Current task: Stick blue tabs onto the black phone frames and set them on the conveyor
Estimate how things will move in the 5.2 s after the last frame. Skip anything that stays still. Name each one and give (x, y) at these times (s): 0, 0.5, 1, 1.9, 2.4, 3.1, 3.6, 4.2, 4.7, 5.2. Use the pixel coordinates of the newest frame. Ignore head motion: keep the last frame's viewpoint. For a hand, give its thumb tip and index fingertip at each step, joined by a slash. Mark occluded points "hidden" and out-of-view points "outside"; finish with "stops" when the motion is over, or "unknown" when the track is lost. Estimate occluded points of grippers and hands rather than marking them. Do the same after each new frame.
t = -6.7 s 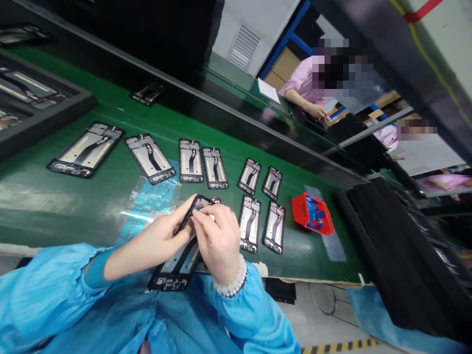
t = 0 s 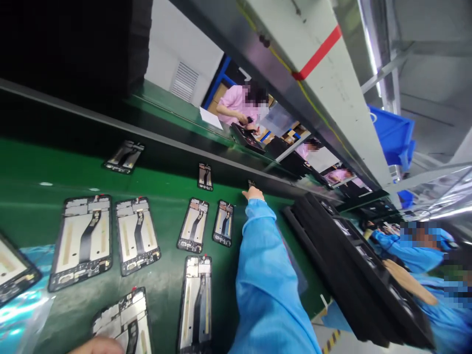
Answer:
black phone frame: (252, 187) (243, 207) stops
black phone frame: (124, 156) (132, 158) (121, 188) (76, 314) (86, 315) (78, 333) (85, 333) (76, 348) (73, 332) (61, 318)
black phone frame: (193, 224) hidden hidden (185, 229) (147, 161) (133, 156) (133, 156) (157, 159) (150, 173) (150, 173)
black phone frame: (223, 222) (223, 222) (223, 222) (223, 222) (223, 222) (217, 220) (174, 198) (79, 147) stops
black phone frame: (195, 303) (195, 303) (195, 303) (195, 303) (195, 303) (195, 303) (195, 303) (195, 303) (195, 303) (210, 233)
right hand: (242, 192)/(246, 191) (132, 171)/(161, 169) unknown

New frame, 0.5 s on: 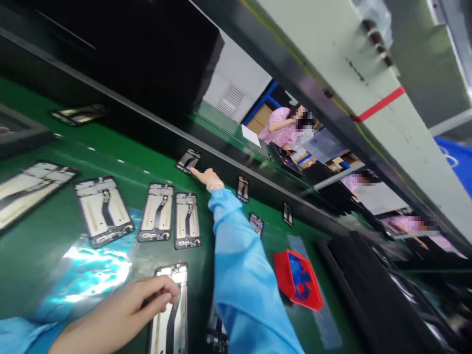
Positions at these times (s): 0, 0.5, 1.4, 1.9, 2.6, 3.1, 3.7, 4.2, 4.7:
black phone frame: (189, 160) (176, 179) (114, 268) (117, 264) (120, 285) (79, 287) (77, 296) (118, 290) (122, 283)
black phone frame: hidden hidden (226, 226) (208, 165) (204, 160) (204, 160) (212, 165) (210, 175) (210, 175)
black phone frame: (256, 225) (256, 225) (256, 225) (256, 225) (249, 229) (220, 198) (175, 150) stops
black phone frame: (216, 329) (216, 329) (216, 329) (216, 329) (216, 329) (216, 329) (216, 329) (216, 329) (242, 239)
left hand: (173, 293)/(175, 306) (157, 240)/(159, 222) (148, 248)/(155, 231) (153, 250)/(158, 232) (152, 262)/(159, 245) (151, 259)/(161, 244) (155, 260)/(163, 251) (152, 261)/(161, 247) (143, 254)/(155, 239)

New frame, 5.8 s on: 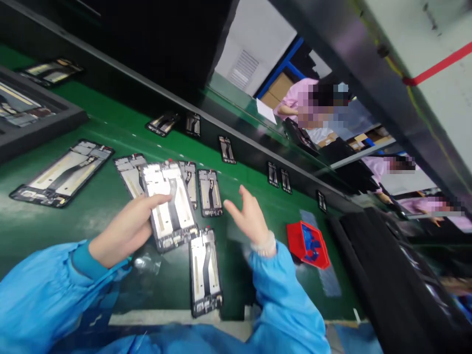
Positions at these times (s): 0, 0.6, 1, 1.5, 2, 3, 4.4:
black phone frame: (169, 205) (176, 219) (171, 254) (155, 227) (161, 241) (175, 260) (175, 259)
black phone frame: (204, 271) (248, 225) (232, 194) (234, 199) stops
black phone frame: (162, 123) (162, 123) (162, 123) (174, 115) (224, 162) (253, 212) (253, 212)
left hand: (174, 200)/(180, 190) (183, 217)/(189, 210) (184, 246)/(188, 233) (157, 209)/(161, 193) (166, 234)/(174, 218) (129, 262)/(146, 250) (141, 269)/(140, 276)
right hand: (225, 201)/(238, 185) (237, 238)/(258, 220) (225, 197)/(239, 187) (159, 127)/(184, 126) (222, 178)/(236, 165) (188, 271)/(185, 261) (160, 263)/(156, 255)

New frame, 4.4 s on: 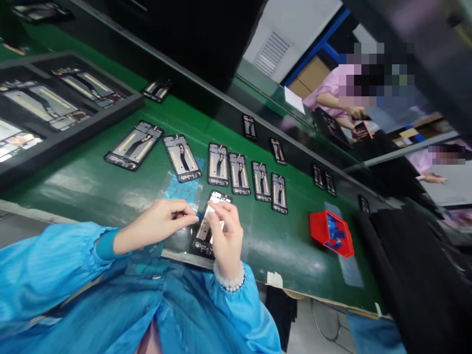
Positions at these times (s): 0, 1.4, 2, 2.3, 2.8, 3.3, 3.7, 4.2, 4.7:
small blue tab: hidden (211, 221) (249, 224) (232, 212) (221, 211) stops
left hand: (198, 216)/(194, 224) (214, 210)/(207, 220) (218, 213)/(215, 203) (221, 214)/(221, 203) (223, 214)/(228, 200) (222, 215)/(229, 202) stops
right hand: (211, 214)/(207, 209) (215, 227)/(213, 236) (233, 240)/(242, 228) (239, 217)/(234, 221) (229, 213)/(227, 220) stops

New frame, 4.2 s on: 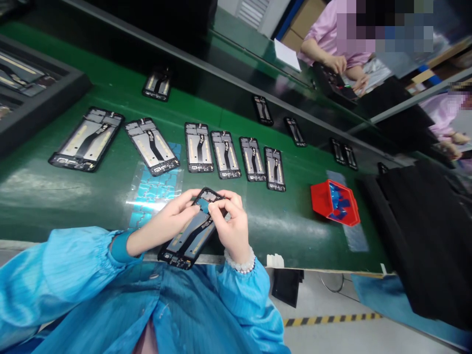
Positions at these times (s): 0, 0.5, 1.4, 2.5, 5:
black phone frame: (192, 228) (192, 228) (191, 229) (202, 230) (219, 214)
left hand: (201, 205)/(208, 195) (202, 205)/(211, 194) (202, 205)/(211, 195) (203, 208)/(208, 197) (212, 186)/(213, 177)
right hand: (212, 205)/(209, 213) (212, 205)/(210, 213) (212, 205)/(209, 213) (214, 208)/(228, 206) (304, 189)/(303, 182)

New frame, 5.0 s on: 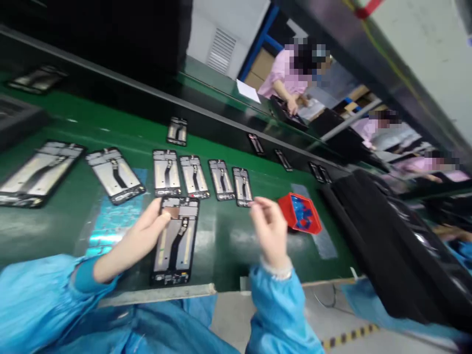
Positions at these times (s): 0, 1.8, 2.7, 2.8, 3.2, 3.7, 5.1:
black phone frame: (176, 239) (206, 139) (194, 138) stops
left hand: (171, 210)/(176, 200) (83, 225)/(101, 219) (69, 307)/(93, 239) (78, 299)/(98, 244) (87, 268)/(96, 251) (92, 233)/(113, 220) (167, 205)/(173, 198)
right hand: (259, 204)/(260, 197) (184, 145)/(202, 129) (130, 212)/(132, 218) (112, 251)/(113, 257) (64, 270)/(69, 264) (108, 238)/(117, 239) (238, 185)/(266, 171)

